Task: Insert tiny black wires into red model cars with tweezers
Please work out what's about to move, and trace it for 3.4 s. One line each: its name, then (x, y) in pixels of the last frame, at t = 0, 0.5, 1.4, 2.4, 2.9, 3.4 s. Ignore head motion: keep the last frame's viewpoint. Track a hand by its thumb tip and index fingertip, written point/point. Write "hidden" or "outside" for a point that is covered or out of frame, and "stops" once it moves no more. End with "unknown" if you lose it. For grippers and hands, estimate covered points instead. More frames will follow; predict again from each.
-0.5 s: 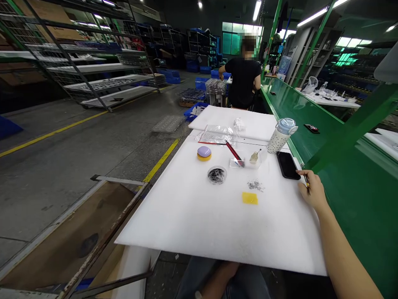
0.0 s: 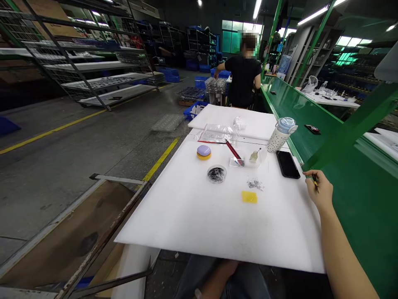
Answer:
black tweezers with yellow band: (315, 181) (309, 183) (305, 180) stops
left hand: (240, 254)/(237, 244) (248, 250)/(247, 248) (248, 247)/(249, 247) (248, 244)/(249, 252) (248, 245)/(249, 254) unknown
right hand: (307, 180)/(305, 174) (300, 182)/(302, 179) (298, 183)/(297, 173) (294, 182)/(299, 174) stops

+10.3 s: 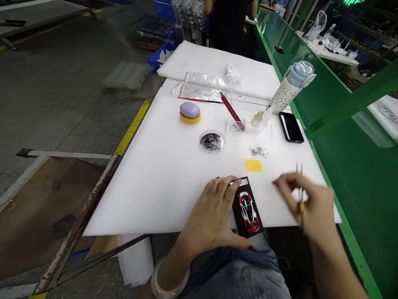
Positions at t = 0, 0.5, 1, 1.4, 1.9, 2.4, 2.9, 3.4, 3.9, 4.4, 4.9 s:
black tweezers with yellow band: (302, 199) (281, 111) (295, 197) (292, 198) (305, 118) (309, 136) (282, 141) (280, 141) (291, 157) (287, 166) (293, 198)
red model car on black base: (247, 208) (247, 205) (246, 204) (246, 204) (246, 206) (248, 205) (254, 199) stops
thin glue applicator needle: (266, 109) (267, 108) (263, 197) (263, 197) (278, 109) (266, 109) stops
left hand: (256, 250)/(242, 181) (256, 245)/(241, 180) (249, 245)/(243, 179) (248, 242)/(243, 179) (245, 242)/(243, 184) (250, 246)/(243, 181) (263, 233)/(245, 179) (257, 223)/(244, 179) (263, 234)/(245, 181) (265, 234)/(246, 180) (267, 233)/(246, 181)
right hand: (268, 181)/(271, 183) (271, 98)/(277, 109) (274, 179)/(283, 195) (273, 179)/(280, 193) (297, 94)/(299, 114) (307, 117)/(279, 123) (263, 141)/(271, 147) (262, 145)/(269, 147) (274, 156)/(276, 159) (267, 166)/(273, 167) (281, 190)/(284, 201)

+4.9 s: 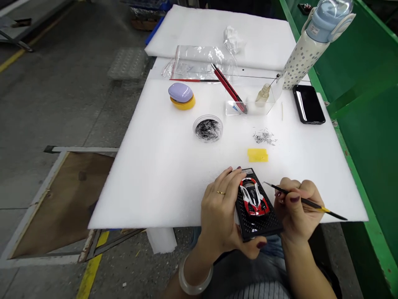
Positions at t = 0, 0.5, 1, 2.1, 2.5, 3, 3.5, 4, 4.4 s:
black tweezers with yellow band: (306, 202) (314, 210) (303, 210) (299, 210) (299, 210) (299, 209) (298, 209) (319, 205) (324, 219)
red model car on black base: (254, 201) (254, 203) (255, 203) (254, 204) (254, 203) (254, 203) (253, 203) (256, 203) (280, 201)
left hand: (268, 245)/(246, 176) (266, 245)/(247, 177) (270, 252)/(244, 177) (265, 240)/(245, 177) (264, 234)/(245, 177) (267, 244)/(246, 177) (267, 248)/(245, 177) (279, 249)/(248, 177) (300, 219)/(273, 183)
right hand: (288, 192)/(293, 204) (290, 202)/(293, 208) (281, 202)/(286, 209) (277, 202)/(285, 210) (277, 203)/(286, 210) (276, 202)/(285, 211) (277, 201)/(285, 209) (305, 197)/(302, 199) (291, 209)/(297, 201)

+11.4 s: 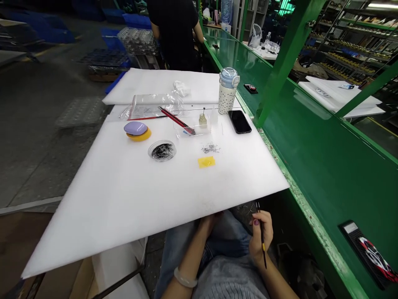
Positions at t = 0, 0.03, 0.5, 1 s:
black tweezers with yellow band: (262, 237) (264, 233) (267, 231) (276, 223)
right hand: (256, 217)/(252, 214) (257, 217)/(253, 214) (263, 211)/(259, 208) (273, 206)/(269, 203)

